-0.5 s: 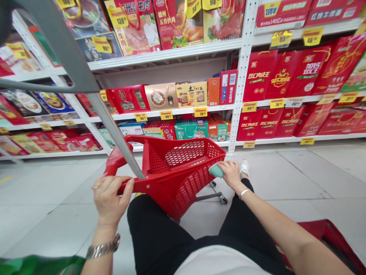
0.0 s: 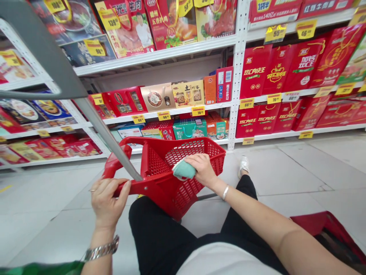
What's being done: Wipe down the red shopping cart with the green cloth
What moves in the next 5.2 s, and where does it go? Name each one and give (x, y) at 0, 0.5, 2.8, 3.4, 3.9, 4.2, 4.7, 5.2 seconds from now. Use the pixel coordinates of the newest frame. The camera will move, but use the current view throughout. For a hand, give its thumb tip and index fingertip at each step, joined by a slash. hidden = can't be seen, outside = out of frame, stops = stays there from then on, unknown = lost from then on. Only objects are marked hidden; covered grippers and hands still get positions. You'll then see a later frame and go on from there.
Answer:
small red shopping cart: (173, 171) (175, 168) (194, 162) (193, 160) (191, 159) (190, 160) (186, 160) (182, 161)
green cloth: (184, 170) (198, 163) (184, 206) (186, 202) (205, 191) (224, 179) (186, 201) (208, 185)
left hand: (128, 181)/(129, 185) (127, 173)/(128, 179) (173, 160)/(172, 160) unknown
right hand: (192, 166)/(182, 162) (205, 161)/(196, 159) (189, 198)/(183, 197) (189, 194)/(183, 193) (208, 186)/(200, 185) (230, 175)/(221, 173) (188, 197)/(181, 197) (211, 183)/(204, 182)

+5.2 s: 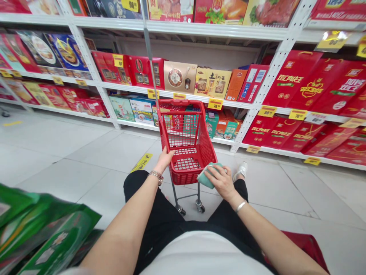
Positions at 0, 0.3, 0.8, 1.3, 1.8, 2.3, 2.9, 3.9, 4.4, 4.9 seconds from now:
small red shopping cart: (187, 147) (184, 147) (183, 143) (184, 149) (185, 149) (185, 145) (188, 148) (186, 154) (195, 155) (202, 156)
green cloth: (207, 176) (229, 170) (170, 183) (203, 176) (213, 174) (180, 182) (206, 175) (185, 189) (198, 191) (215, 186)
right hand: (210, 175)/(204, 173) (236, 170)/(228, 164) (175, 177)/(170, 175) (208, 172)/(200, 169) (221, 172)/(213, 165) (184, 177)/(178, 174) (207, 174)/(203, 168) (193, 184)/(188, 183) (202, 183)/(196, 182) (220, 182)/(213, 176)

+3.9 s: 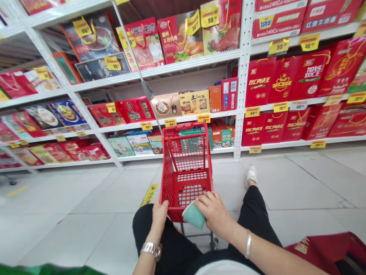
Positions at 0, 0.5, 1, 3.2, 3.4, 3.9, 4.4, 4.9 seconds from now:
small red shopping cart: (188, 176) (197, 175) (204, 173) hidden (194, 172) stops
green cloth: (194, 215) (207, 214) (222, 204) (208, 183) (185, 202) (208, 181) (233, 151) (200, 195)
left hand: (167, 202)/(168, 192) (173, 193)/(176, 186) (175, 189)/(177, 182) unknown
right hand: (201, 207)/(195, 207) (209, 203)/(203, 204) (226, 198)/(217, 193) (212, 177)/(203, 174) (187, 193)/(182, 192) (210, 174)/(204, 173) (235, 148)/(228, 146) (201, 188)/(195, 187)

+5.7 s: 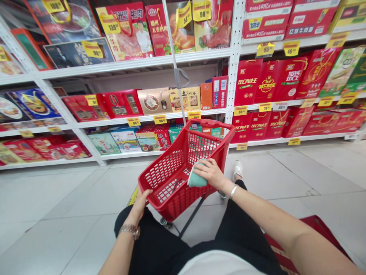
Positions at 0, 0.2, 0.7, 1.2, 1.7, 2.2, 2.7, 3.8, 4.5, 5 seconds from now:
green cloth: (197, 177) (206, 166) (184, 180) (174, 195) (196, 175) (208, 162) (193, 181) (228, 143) (201, 177) (201, 167)
left hand: (153, 189)/(147, 179) (152, 189)/(147, 179) (151, 189)/(146, 178) (150, 190)/(145, 179) (150, 190)/(144, 179) (154, 194)/(148, 190) (154, 197)/(148, 189) (148, 196)/(146, 187) stops
right hand: (199, 172)/(191, 172) (209, 161)/(201, 161) (191, 172)/(181, 169) (178, 189)/(170, 186) (200, 168)/(191, 168) (210, 158)/(203, 155) (194, 174)/(187, 174) (232, 140)/(222, 136) (201, 171)/(195, 171) (204, 163)/(194, 162)

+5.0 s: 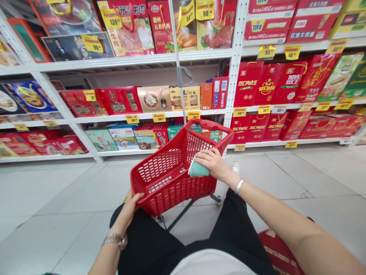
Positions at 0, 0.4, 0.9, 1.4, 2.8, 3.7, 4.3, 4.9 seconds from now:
small red shopping cart: (180, 170) (180, 170) (180, 170) (181, 170) (181, 169) (176, 155) (182, 149) (185, 146)
green cloth: (198, 167) (196, 171) (219, 146) (209, 148) (206, 161) (188, 156) (190, 157) (206, 149)
left hand: (144, 193)/(143, 184) (144, 193)/(143, 185) (145, 193)/(143, 184) (146, 193)/(143, 183) (149, 193)/(138, 189) (152, 173)/(151, 166) (171, 159)/(169, 155) (182, 153)/(183, 158)
right hand: (202, 163)/(192, 162) (199, 164)/(191, 165) (221, 142)/(214, 140) (213, 146)/(207, 140) (207, 158)/(199, 156) (190, 153)/(184, 152) (192, 153)/(186, 152) (211, 147)/(205, 144)

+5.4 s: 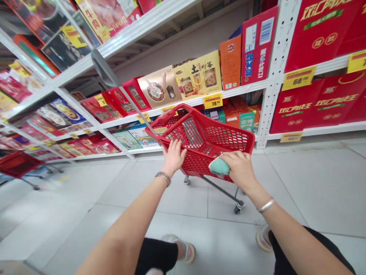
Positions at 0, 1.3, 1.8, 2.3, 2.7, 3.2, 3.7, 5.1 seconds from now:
small red shopping cart: (204, 147) (206, 147) (205, 148) (204, 148) (203, 149) (195, 152) (188, 158) (183, 160)
green cloth: (219, 167) (185, 157) (215, 154) (206, 153) (194, 161) (192, 161) (206, 157) (181, 175)
left hand: (184, 150)/(182, 142) (171, 151)/(162, 155) (172, 154)/(162, 163) (174, 156)/(163, 167) (171, 157)/(160, 168) (162, 165)/(153, 175) (145, 174)/(140, 183) (136, 182)/(131, 192)
right hand: (226, 164)/(217, 158) (194, 153)/(188, 147) (219, 151)/(212, 145) (212, 151)/(208, 141) (187, 174)/(193, 151) (196, 163)/(189, 150) (212, 159)/(200, 152) (187, 177)/(178, 169)

